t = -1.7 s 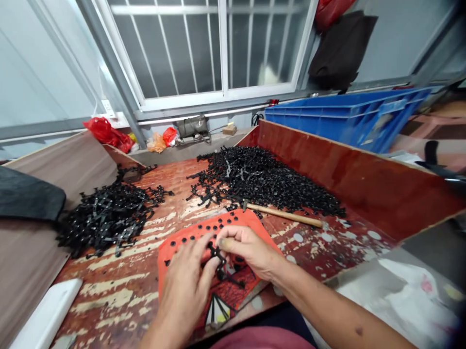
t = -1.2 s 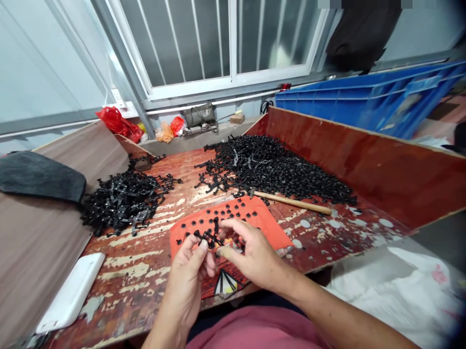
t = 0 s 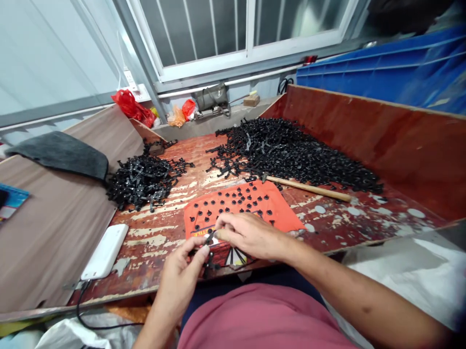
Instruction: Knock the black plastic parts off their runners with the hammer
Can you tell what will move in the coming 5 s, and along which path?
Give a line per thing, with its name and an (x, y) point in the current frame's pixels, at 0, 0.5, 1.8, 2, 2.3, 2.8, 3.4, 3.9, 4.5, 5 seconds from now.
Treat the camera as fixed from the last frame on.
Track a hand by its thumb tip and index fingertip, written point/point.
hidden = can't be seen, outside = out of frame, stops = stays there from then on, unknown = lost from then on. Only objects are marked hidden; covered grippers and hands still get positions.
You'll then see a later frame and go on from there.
wooden-handled hammer with green head: (304, 187) (304, 187) (291, 184) (290, 184) (287, 184) (298, 192) (232, 232) (227, 228) (226, 236) (234, 239)
black plastic runner with parts: (207, 246) (214, 236) (197, 248) (201, 247) (200, 249) (204, 245) (201, 243) (199, 243) (197, 238) (176, 234)
left hand: (213, 248)/(212, 243) (204, 255)/(195, 233) (204, 237)/(199, 252) (207, 236)/(202, 251) (208, 235)/(202, 252) (208, 237)/(205, 252) (208, 236)/(200, 244) (206, 236)/(198, 244) (199, 239)/(200, 231) (176, 236)/(176, 239)
right hand: (219, 237)/(224, 245) (225, 246)/(221, 247) (302, 187)/(302, 192) unknown

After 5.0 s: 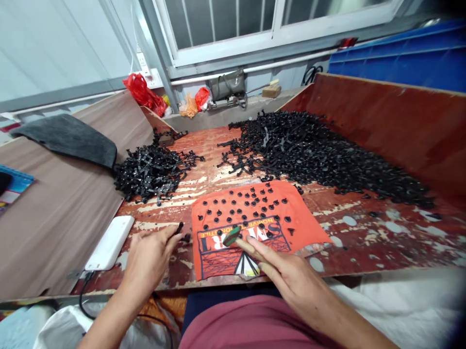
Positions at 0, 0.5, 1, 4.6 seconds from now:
black plastic runner with parts: (182, 233) (191, 240) (199, 239) hidden
left hand: (181, 235)/(181, 238) (194, 226)/(191, 242) (202, 227)/(197, 241) unknown

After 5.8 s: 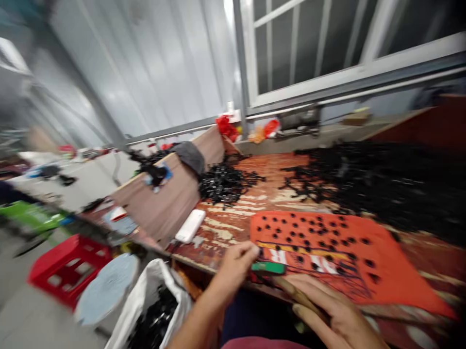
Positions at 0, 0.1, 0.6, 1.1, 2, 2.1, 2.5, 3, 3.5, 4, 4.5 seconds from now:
wooden-handled hammer with green head: (285, 286) (300, 283) (311, 269) (305, 269) (292, 227) (286, 224) (279, 223) (275, 219) (278, 227) (279, 211) (303, 232)
black plastic runner with parts: (255, 271) (253, 259) (258, 229) (262, 229) (261, 229) (261, 229) (259, 230) (258, 231) (257, 231) (258, 230) (261, 239)
left hand: (264, 251)/(262, 262) (258, 240)/(254, 249) (259, 222)/(251, 225) (263, 220)/(255, 226) (263, 223)/(255, 224) (262, 222)/(254, 222) (259, 219)/(253, 223) (257, 220)/(253, 222) (256, 218)/(253, 220) (258, 218)/(253, 220) (266, 225)/(256, 229)
right hand: (295, 304)/(283, 282) (309, 300)/(292, 276) (322, 281)/(304, 257) (319, 283)/(297, 258) (302, 235)/(285, 217) (296, 232)/(280, 217) (291, 231)/(275, 218) (287, 229)/(273, 213) (290, 235)/(275, 217) (288, 222)/(277, 205) (315, 244)/(297, 220)

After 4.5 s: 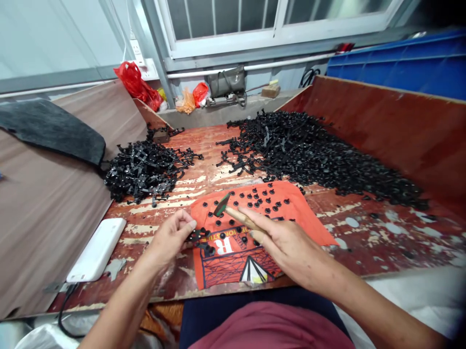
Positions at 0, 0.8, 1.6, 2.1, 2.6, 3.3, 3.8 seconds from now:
wooden-handled hammer with green head: (243, 219) (214, 225) (229, 232) (255, 224) (265, 239) (254, 234) (258, 224)
black plastic runner with parts: (199, 240) (213, 253) (208, 251) (212, 235) (227, 243) (222, 244) (220, 240)
left hand: (203, 221)/(191, 228) (211, 240)/(210, 242) (203, 236)/(198, 246) (211, 223)/(202, 233) (226, 230)/(217, 239) (220, 229)/(213, 233) (216, 224)/(212, 231)
right hand: (255, 230)/(235, 207) (227, 243)/(236, 248) (248, 244)/(246, 250) (260, 237)/(246, 224) (276, 249)/(258, 229) (268, 243)/(248, 225) (272, 238)/(253, 216)

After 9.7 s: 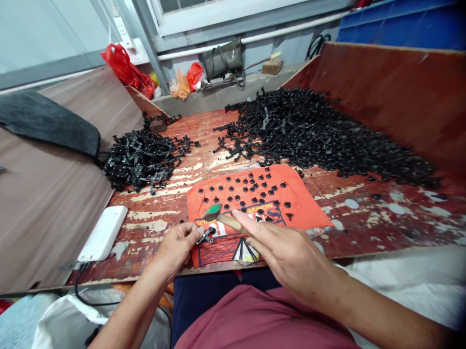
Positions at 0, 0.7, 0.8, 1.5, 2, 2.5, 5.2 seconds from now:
wooden-handled hammer with green head: (234, 224) (253, 223) (252, 227) (249, 227) (215, 173) (212, 185) (303, 144)
black plastic runner with parts: (206, 236) (183, 198) (186, 188) (192, 188) (192, 188) (191, 191) hidden
left hand: (209, 225)/(200, 240) (189, 201)/(180, 209) (191, 192)/(181, 200) (196, 189)/(186, 196) stops
right hand: (251, 239)/(231, 216) (267, 234)/(245, 213) (268, 237)/(245, 216) (267, 238)/(243, 218) (226, 181)/(209, 164) (223, 191)/(207, 178) (281, 128)/(279, 131)

